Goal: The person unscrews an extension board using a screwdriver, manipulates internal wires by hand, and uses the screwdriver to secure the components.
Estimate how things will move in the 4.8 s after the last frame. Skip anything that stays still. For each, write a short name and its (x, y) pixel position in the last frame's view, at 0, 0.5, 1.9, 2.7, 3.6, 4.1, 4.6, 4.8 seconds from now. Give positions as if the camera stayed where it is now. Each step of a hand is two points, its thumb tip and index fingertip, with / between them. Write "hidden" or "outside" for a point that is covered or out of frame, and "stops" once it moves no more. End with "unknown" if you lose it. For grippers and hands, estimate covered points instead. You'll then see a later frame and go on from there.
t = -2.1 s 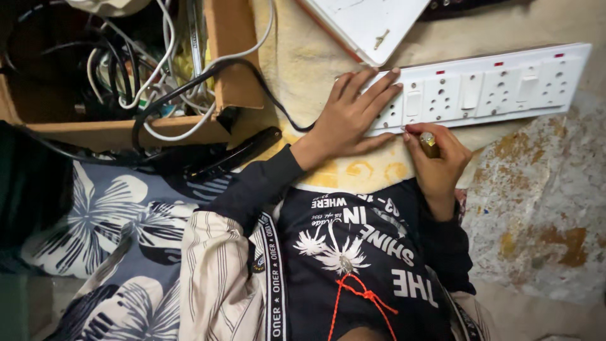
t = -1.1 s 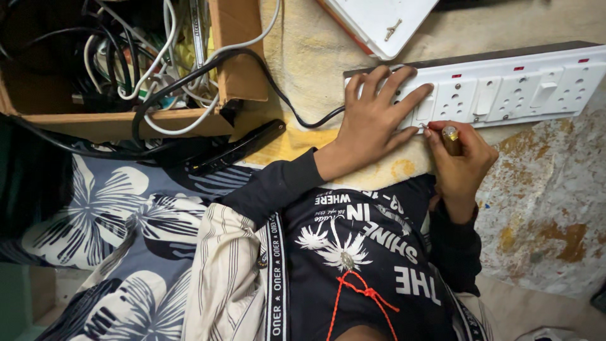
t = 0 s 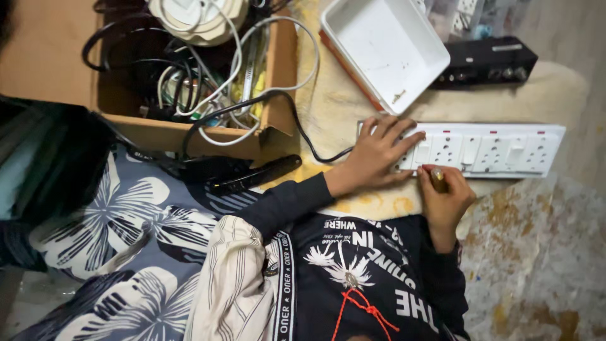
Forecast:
yellow-handled screwdriver: (437, 178) (429, 178) (431, 178) (430, 177) (432, 174) (432, 173) (422, 176) (422, 177)

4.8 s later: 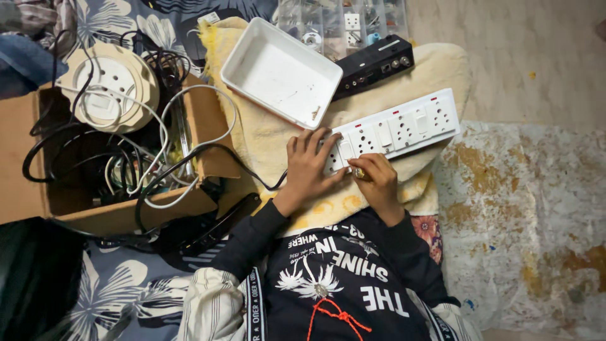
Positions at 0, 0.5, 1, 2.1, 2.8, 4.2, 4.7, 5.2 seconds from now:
yellow-handled screwdriver: (359, 172) (356, 173) (359, 170) (359, 169) hidden (385, 173) (380, 172) (376, 171)
white extension board: (382, 134) (373, 137) (375, 136) (370, 144) (370, 144) (368, 137) stops
left hand: (345, 169)/(337, 134) (340, 169)/(331, 137) (341, 169)/(331, 135) (243, 70)/(234, 38) (376, 157)/(381, 145) (339, 167)/(338, 162) (335, 165)/(337, 159) (332, 163)/(338, 157)
right hand: (354, 172)/(352, 161) (348, 170)/(350, 161) (348, 164)/(354, 160) (347, 169)/(351, 164) (348, 172)/(351, 164) (388, 175)/(400, 167) (383, 171)/(398, 169) (374, 173)/(394, 165)

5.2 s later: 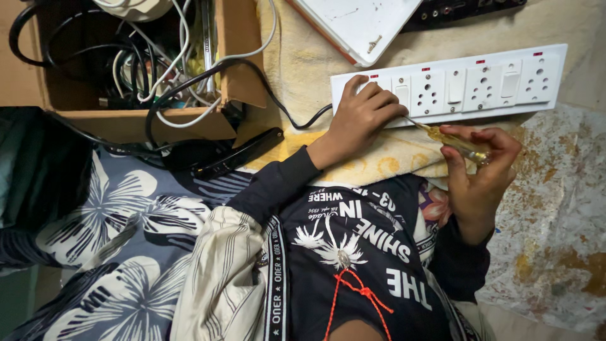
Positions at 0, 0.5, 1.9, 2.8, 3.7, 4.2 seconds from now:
yellow-handled screwdriver: (449, 141) (432, 134) (421, 120) (458, 128) (447, 127) (455, 127)
white extension board: (451, 87) (451, 92) (443, 86) (459, 79) stops
left hand: (391, 116)/(402, 111) (400, 124)/(402, 114) (397, 110)/(401, 102) (405, 113)/(408, 105) (405, 113)/(409, 104) (407, 107)/(412, 100)
right hand: (445, 142)/(477, 139) (427, 136)/(450, 132) (409, 120)/(431, 99) (459, 131)/(490, 119) (443, 125)/(466, 113) (447, 131)/(470, 117)

